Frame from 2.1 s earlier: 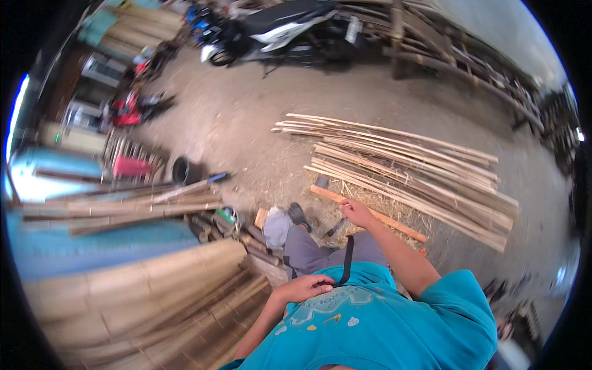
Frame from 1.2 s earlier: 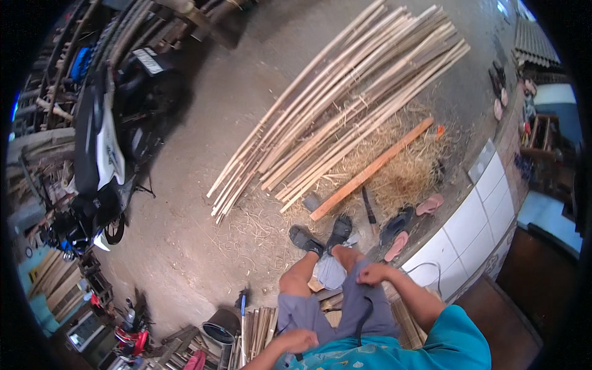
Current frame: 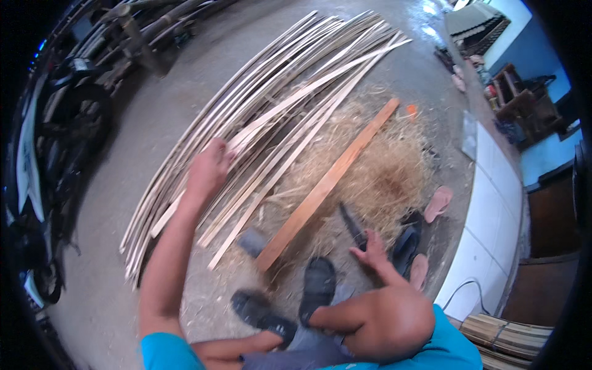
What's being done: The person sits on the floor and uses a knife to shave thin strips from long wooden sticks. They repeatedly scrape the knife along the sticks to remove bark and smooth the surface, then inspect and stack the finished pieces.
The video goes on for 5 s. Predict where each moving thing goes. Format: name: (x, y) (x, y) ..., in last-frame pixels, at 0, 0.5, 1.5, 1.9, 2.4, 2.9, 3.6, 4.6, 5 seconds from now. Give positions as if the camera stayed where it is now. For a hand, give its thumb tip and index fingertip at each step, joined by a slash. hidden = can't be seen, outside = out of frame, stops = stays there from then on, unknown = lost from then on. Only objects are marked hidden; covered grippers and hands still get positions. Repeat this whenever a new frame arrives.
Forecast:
knife with black handle: (353, 228) (365, 235) (306, 207) (291, 240) (297, 218) (275, 254) (334, 201) (344, 187) (334, 188)
long thin bamboo strip: (273, 113) (319, 185) (324, 173) (322, 175) (320, 173) (326, 172) stops
left hand: (235, 150)/(227, 147) (299, 234)/(285, 216) (318, 183)/(316, 185) (316, 182)/(315, 184) (315, 181)/(314, 183) (322, 178)/(318, 182) (224, 258)/(213, 254) (243, 280)/(237, 284) (245, 270)/(250, 279)
right hand: (355, 249)/(367, 232) (364, 263)/(365, 264) (308, 246)/(308, 240) (294, 269)/(294, 261) (300, 260)/(298, 259) (296, 273)/(298, 272) (343, 235)/(345, 215) (349, 214)/(352, 209) (337, 217)/(340, 206)

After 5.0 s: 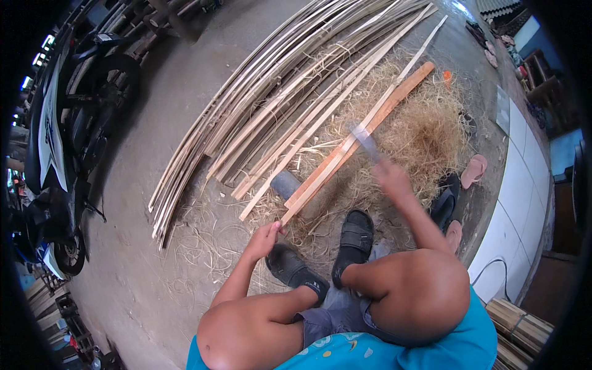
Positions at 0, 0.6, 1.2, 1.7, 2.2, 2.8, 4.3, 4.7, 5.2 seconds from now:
knife with black handle: (368, 146) (314, 201) (329, 176) (306, 208) (399, 139) (325, 178) (344, 162) (313, 189) (367, 148)
long thin bamboo strip: (366, 121) (362, 128) (351, 142) (324, 170) (326, 174) (323, 166) (319, 173) (311, 184) (313, 189)
left hand: (278, 223)/(282, 234) (269, 233)/(268, 247) (247, 248)/(248, 262) (272, 232)/(267, 230) (253, 249)/(248, 249) (271, 226)/(271, 238) (266, 230)/(268, 246) (267, 233)/(270, 242) (257, 239)/(258, 246)
right hand: (374, 170)/(377, 160) (347, 207)/(346, 198) (356, 187)/(359, 176) (340, 216)/(337, 203) (396, 164)/(405, 152) (354, 187)/(355, 174) (356, 185)/(357, 174) (338, 205)/(334, 192) (378, 167)/(382, 161)

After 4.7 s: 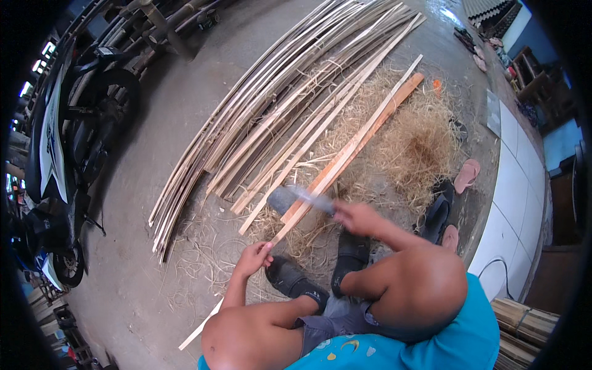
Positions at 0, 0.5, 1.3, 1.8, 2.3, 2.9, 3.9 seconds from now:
knife with black handle: (314, 201) (366, 159) (400, 141) (298, 235) (369, 160) (304, 222) (341, 180)
long thin bamboo strip: (313, 195) (314, 201) (307, 201) (308, 203) (309, 198) (310, 199) (307, 206)
left hand: (269, 244)/(272, 253) (260, 249)/(260, 256) (243, 262)/(241, 269) (286, 236)/(279, 238) (281, 235)/(271, 238) (286, 238)/(284, 249) (274, 243)/(270, 243)
right hand: (339, 216)/(335, 203) (378, 178)/(382, 171) (407, 158)/(411, 151) (327, 251)/(322, 235) (382, 187)/(383, 181) (337, 238)/(335, 227) (354, 205)/(355, 192)

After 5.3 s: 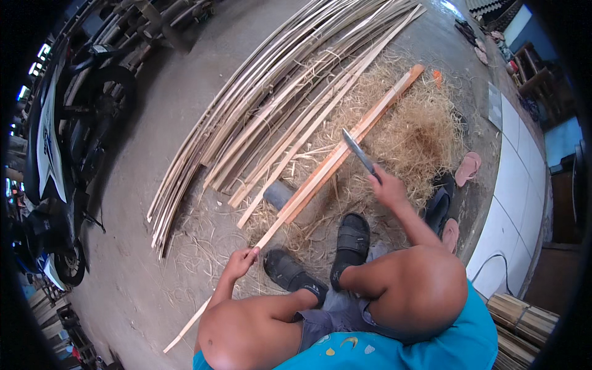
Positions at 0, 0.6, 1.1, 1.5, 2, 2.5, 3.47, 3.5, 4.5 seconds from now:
knife with black handle: (361, 155) (300, 217) (303, 207) (306, 198) (353, 163) (325, 183) (369, 145) (384, 137) (351, 159)
long thin bamboo strip: (291, 207) (277, 222) (273, 220) (269, 232) (274, 234) (270, 237) (269, 241) (266, 244) (255, 242)
left hand: (258, 248)/(256, 259) (272, 229)/(271, 243) (272, 230)/(267, 233) (278, 222)/(278, 240) (270, 231)/(270, 245) (264, 238)/(266, 247) (261, 249)/(262, 261) (256, 253)/(257, 265) (252, 244)/(251, 255)
right hand: (370, 177)/(373, 166) (330, 233)/(328, 221) (338, 226)/(336, 210) (335, 218)/(335, 207) (358, 186)/(359, 174) (351, 204)/(351, 191) (370, 180)/(371, 173) (389, 158)/(392, 154) (365, 192)/(367, 179)

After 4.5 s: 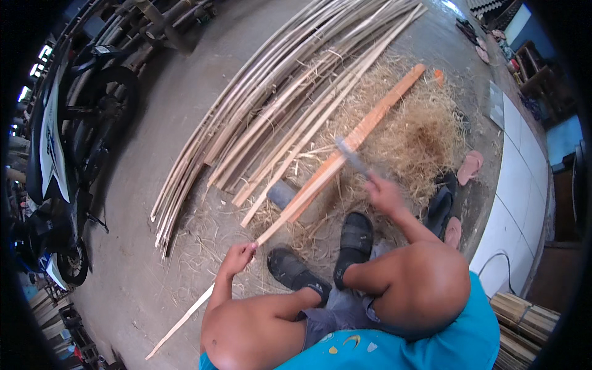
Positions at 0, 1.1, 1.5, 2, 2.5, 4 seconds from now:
knife with black handle: (354, 160) (351, 162) (351, 176) (350, 189) hidden (320, 185)
long thin bamboo strip: (258, 242) (232, 289) (205, 310) stops
long thin bamboo strip: hidden hidden hidden (328, 98) (367, 123) (363, 133)
left hand: (255, 245)/(254, 255) (233, 285)/(234, 285) (226, 184)/(230, 177) (296, 127)/(293, 126) (364, 128)/(362, 131) (371, 127)/(367, 130)
right hand: (368, 192)/(371, 180) (363, 181)/(367, 171) (346, 195)/(349, 194) (350, 216)/(356, 209) (343, 244)/(334, 229) (344, 227)/(343, 220)

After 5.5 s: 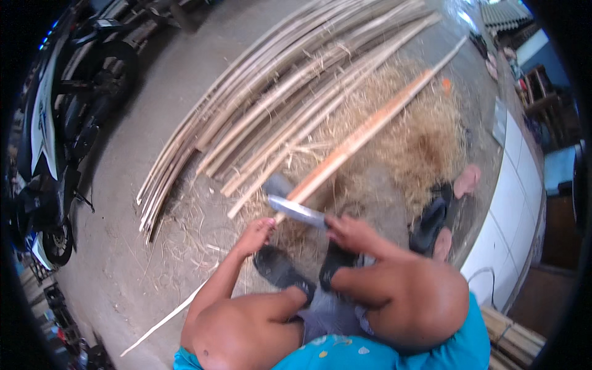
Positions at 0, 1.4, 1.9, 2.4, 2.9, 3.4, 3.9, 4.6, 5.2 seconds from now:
knife with black handle: (302, 213) (399, 137) (363, 153) (297, 208) (417, 145) (417, 142) (311, 189) (362, 153) (377, 147)
long thin bamboo strip: (363, 137) (360, 132) (364, 131) (343, 146) (334, 165) (334, 170) (325, 164) (321, 172) (316, 175)
left hand: (271, 218)/(275, 228) (262, 229)/(265, 240) (265, 224)/(265, 235) (245, 241)/(242, 249) (239, 245)/(236, 250) (250, 243)/(245, 245) (254, 237)/(253, 252) (256, 238)/(255, 247) (243, 242)/(238, 252)
right hand: (342, 214)/(343, 202) (396, 155)/(400, 153) (377, 177)/(379, 173) (346, 195)/(345, 182) (412, 162)/(415, 159) (408, 165)/(410, 160) (330, 209)/(331, 195) (372, 185)/(375, 175) (385, 172)/(390, 162)

